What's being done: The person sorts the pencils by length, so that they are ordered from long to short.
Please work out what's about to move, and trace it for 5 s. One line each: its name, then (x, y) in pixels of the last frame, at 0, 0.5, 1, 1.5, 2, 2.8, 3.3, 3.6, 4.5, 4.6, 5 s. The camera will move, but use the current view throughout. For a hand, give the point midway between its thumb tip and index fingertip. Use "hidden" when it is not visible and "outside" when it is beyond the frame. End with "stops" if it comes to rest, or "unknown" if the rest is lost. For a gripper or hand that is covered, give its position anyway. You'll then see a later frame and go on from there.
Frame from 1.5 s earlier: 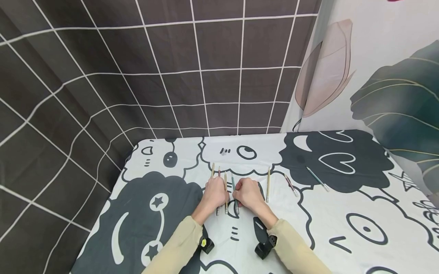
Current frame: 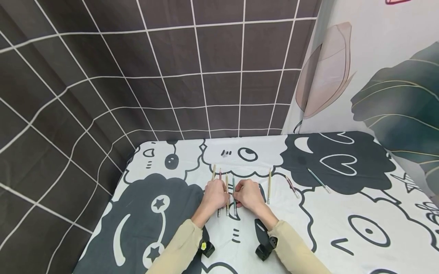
left hand: (228, 196) (228, 192) (239, 191) (253, 190) (264, 188) (269, 186) stops
right hand: (238, 195) (240, 194) (252, 190) (275, 187) (302, 182) (327, 177) (330, 176) (329, 177) (324, 177) stops

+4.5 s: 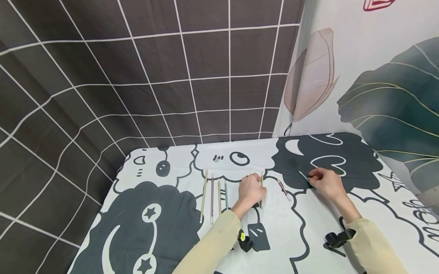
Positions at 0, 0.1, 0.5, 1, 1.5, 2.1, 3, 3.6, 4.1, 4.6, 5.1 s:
short yellow pencil: (261, 190) (261, 190) (261, 190) (262, 191) (262, 191) (264, 191) (264, 191) (263, 190) (257, 194) (251, 192) (243, 192)
short teal pencil: (309, 182) (309, 182) (309, 182) (309, 182) (309, 182) (311, 182) (310, 183) (309, 182) (304, 183) (290, 185) (280, 190)
left hand: (265, 187) (265, 187) (264, 189) (263, 192) (264, 191) (268, 182) (265, 186) (267, 187) (262, 186) (255, 185) (249, 184)
right hand: (314, 179) (314, 179) (312, 179) (313, 181) (313, 183) (314, 183) (314, 183) (313, 182) (306, 180) (293, 181) (282, 183)

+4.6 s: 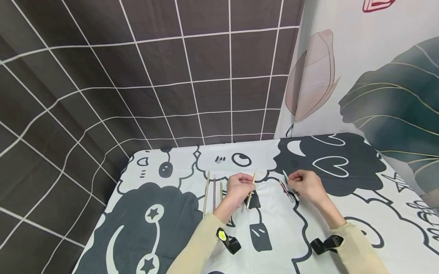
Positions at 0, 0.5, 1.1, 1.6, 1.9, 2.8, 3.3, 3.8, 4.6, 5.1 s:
short yellow pencil: (251, 191) (244, 191) (241, 192) (235, 194) (235, 195) (233, 199) stops
short teal pencil: (291, 185) (281, 190) (272, 191) (266, 194) (262, 196) (253, 202) (252, 201) (252, 201) (249, 201) (248, 201)
left hand: (257, 186) (251, 185) (245, 186) (238, 189) (236, 191) (235, 194) (234, 194) (235, 195) stops
right hand: (294, 182) (284, 184) (275, 186) (268, 189) (265, 191) (256, 196) (256, 197) (256, 197) (252, 197) (252, 197)

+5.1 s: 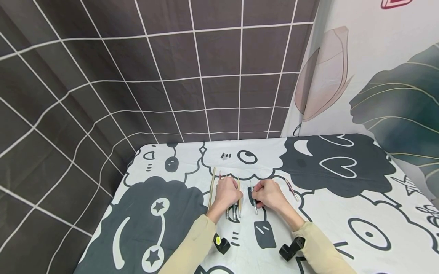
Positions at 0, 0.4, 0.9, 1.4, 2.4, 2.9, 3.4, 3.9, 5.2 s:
short teal pencil: (254, 199) (254, 199) (253, 200) (252, 200) (246, 201) stops
left hand: (240, 195) (239, 196) (240, 194) (240, 188) (234, 183) (234, 183) (234, 183) (232, 183) (228, 187)
right hand: (258, 195) (257, 195) (257, 195) (255, 195) (251, 197) (250, 198) (250, 198) (262, 191) (297, 185)

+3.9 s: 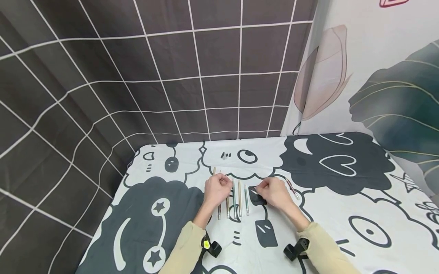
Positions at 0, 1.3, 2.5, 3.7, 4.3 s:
short red pencil: (292, 188) (292, 189) (291, 188) (262, 198) (255, 202)
right hand: (263, 190) (297, 183) (293, 185) (265, 191) (257, 196)

